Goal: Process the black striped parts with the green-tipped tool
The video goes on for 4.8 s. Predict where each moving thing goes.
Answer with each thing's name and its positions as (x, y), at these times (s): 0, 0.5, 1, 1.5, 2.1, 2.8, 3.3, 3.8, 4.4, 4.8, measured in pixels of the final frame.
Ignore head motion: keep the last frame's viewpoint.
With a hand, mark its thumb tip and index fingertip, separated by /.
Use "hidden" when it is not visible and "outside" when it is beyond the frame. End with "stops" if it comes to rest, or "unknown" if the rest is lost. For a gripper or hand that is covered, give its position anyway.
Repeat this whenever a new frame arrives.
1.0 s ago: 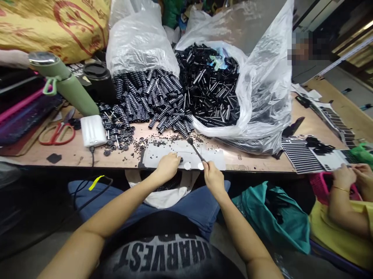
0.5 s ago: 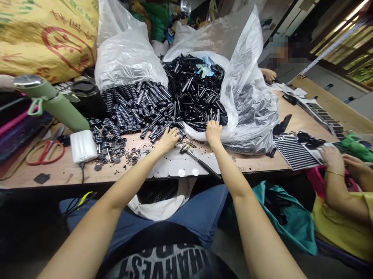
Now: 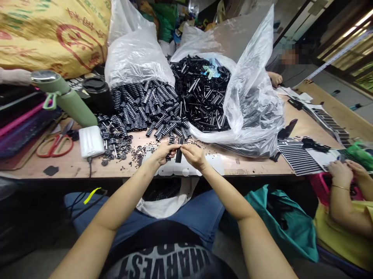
small green-tipped hammer: (205, 162) (205, 162) (205, 162) (205, 162) (207, 165) (195, 164) (194, 161) (195, 159) (197, 163) (198, 166)
black striped ribbed part: (171, 144) (169, 155) (175, 165) (180, 167) (179, 160) (172, 162) hidden hidden hidden hidden
plain black plastic strip: (179, 154) (180, 158) (180, 165) (182, 166) (181, 159) hidden hidden hidden hidden hidden
left hand: (182, 144)/(175, 145) (173, 143)/(177, 142) (180, 151)/(182, 149) (186, 152)/(186, 153) (177, 163)/(183, 157) (188, 173)/(184, 157) (172, 167)/(171, 167) (160, 138)/(159, 137) (148, 141)/(144, 138) (159, 138)/(160, 139)
right hand: (184, 152)/(178, 150) (175, 173)/(183, 141) (173, 183)/(184, 149) (175, 182)/(186, 150) (189, 164)/(194, 153) (194, 170)/(191, 173) (198, 163)/(199, 168) (190, 151)/(190, 151) (168, 141)/(170, 146) (201, 123)/(199, 123)

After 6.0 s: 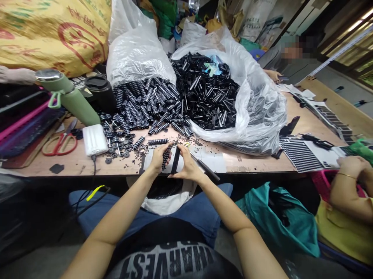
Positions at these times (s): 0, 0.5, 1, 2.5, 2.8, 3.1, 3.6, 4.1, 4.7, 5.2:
small green-tipped hammer: (203, 166) (203, 166) (201, 163) (203, 158) (208, 164) stops
black striped ribbed part: (166, 157) (173, 162) (177, 161) hidden hidden hidden hidden hidden hidden hidden
black striped ribbed part: (158, 142) (158, 142) (158, 142) (159, 142) (161, 140) (160, 149) (177, 148) (176, 162) (180, 168) (181, 161)
plain black plastic strip: hidden hidden hidden hidden hidden hidden (182, 157) (181, 164) (181, 166) (183, 160)
left hand: (169, 145)/(173, 145) (177, 147)/(181, 153) (175, 164)/(183, 158) (167, 150)/(168, 142) (167, 142)/(168, 137) (162, 143)/(163, 139) (185, 152)/(181, 153) (180, 149)/(182, 148) (186, 151)/(186, 157) (179, 164)/(185, 157)
right hand: (169, 178)/(177, 145) (169, 175)/(178, 146) (198, 163)/(201, 162) (203, 160)/(206, 162) (204, 134)/(203, 134) (207, 125)/(207, 125) (178, 166)/(181, 139) (174, 180)/(183, 147) (173, 181)/(184, 150) (182, 168)/(189, 152)

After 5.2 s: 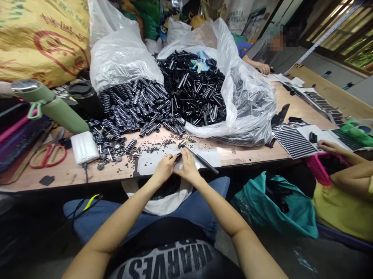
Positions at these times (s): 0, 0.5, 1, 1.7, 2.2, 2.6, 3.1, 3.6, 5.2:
small green-tipped hammer: (199, 158) (192, 164) (177, 158) (197, 159) (197, 159) (197, 159) (197, 159) (197, 159) (178, 154)
black striped ribbed part: hidden hidden hidden (151, 135) (163, 146) (160, 148) (161, 158) (166, 161) hidden
plain black plastic strip: hidden hidden hidden hidden (175, 147) (168, 150) (166, 159) (170, 159) hidden
left hand: (173, 161)/(178, 154) (171, 162)/(176, 155) (174, 161)/(177, 154) (156, 136)/(154, 133) (171, 147)/(170, 145) (169, 148)/(166, 148) (162, 144)/(167, 145) (170, 145)/(172, 150) unknown
right hand: (177, 165)/(182, 148) (196, 170)/(197, 174) (183, 164)/(184, 168) (197, 125)/(195, 125) (179, 135)/(177, 136) (164, 161)/(169, 136) (163, 175)/(166, 143) (165, 175)/(169, 144) (181, 158)/(182, 163)

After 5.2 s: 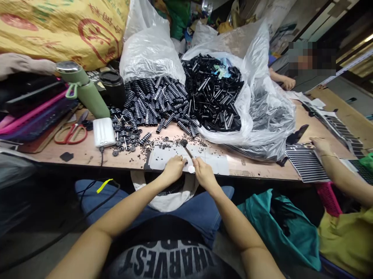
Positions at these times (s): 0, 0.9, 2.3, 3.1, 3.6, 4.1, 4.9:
small green-tipped hammer: (191, 156) (203, 163) (203, 163) (203, 163) (203, 158) (200, 157) (201, 155)
black striped ribbed part: hidden (169, 144) (179, 156) (181, 162) (179, 158) (172, 157) hidden
plain black plastic strip: hidden (201, 129) (192, 155) (184, 160) (182, 157) hidden hidden
right hand: (193, 160)/(193, 164) (205, 134)/(203, 135) (184, 169)/(194, 140) (178, 171)/(188, 146) (206, 163)/(207, 165) (200, 166)/(196, 170) (203, 158)/(205, 161)

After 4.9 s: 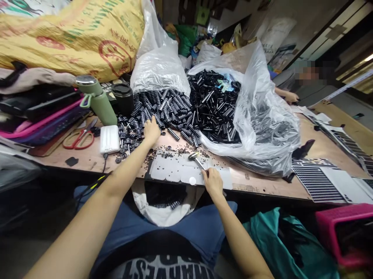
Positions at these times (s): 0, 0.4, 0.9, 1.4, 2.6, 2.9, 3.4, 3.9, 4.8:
small green-tipped hammer: (202, 167) (210, 176) (210, 176) (210, 176) (210, 176) (210, 176) (210, 176) (200, 179) (203, 167)
black striped ribbed part: hidden hidden (185, 157) hidden (178, 175) (180, 177) (183, 168) (180, 168) hidden
plain black plastic strip: hidden hidden (193, 163) (188, 162) (183, 175) (183, 176) (185, 167) (182, 167) hidden
left hand: (158, 128)/(154, 121) (160, 127)/(159, 122) (189, 161)/(187, 157) unknown
right hand: (204, 170)/(206, 173) (212, 134)/(209, 134) (196, 161)/(194, 161) (183, 174)/(192, 150) (175, 196)/(188, 159) (175, 192)/(186, 160) (186, 174)/(192, 161) (203, 181)/(202, 185) (204, 169)/(206, 173)

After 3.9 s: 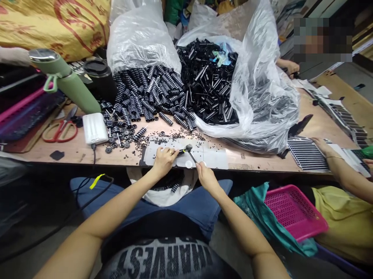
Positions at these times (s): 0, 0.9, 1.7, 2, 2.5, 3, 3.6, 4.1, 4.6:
small green-tipped hammer: (196, 162) (198, 150) (211, 158) (211, 158) (211, 158) (211, 158) (211, 158) (208, 160) (199, 159)
black striped ribbed part: hidden hidden (174, 119) (176, 133) (172, 150) (175, 158) (174, 160) (180, 151) (178, 151)
plain black plastic strip: hidden hidden hidden (184, 137) (184, 151) (179, 155) (177, 157) (183, 149) (181, 150)
left hand: (174, 157)/(180, 151) (158, 134)/(154, 129) (175, 122)/(176, 119) (186, 141)/(181, 140) (178, 136)/(181, 135) (185, 142)/(184, 147) (183, 144)/(184, 149) (180, 154)/(184, 147) (179, 156)/(184, 148)
right hand: (199, 163)/(198, 168) (201, 152)/(203, 156) (206, 117)/(203, 117) (189, 134)/(187, 128) (178, 167)/(188, 134) (173, 173)/(183, 138) (170, 173)/(181, 142) (189, 156)/(195, 145) (200, 162)/(200, 166)

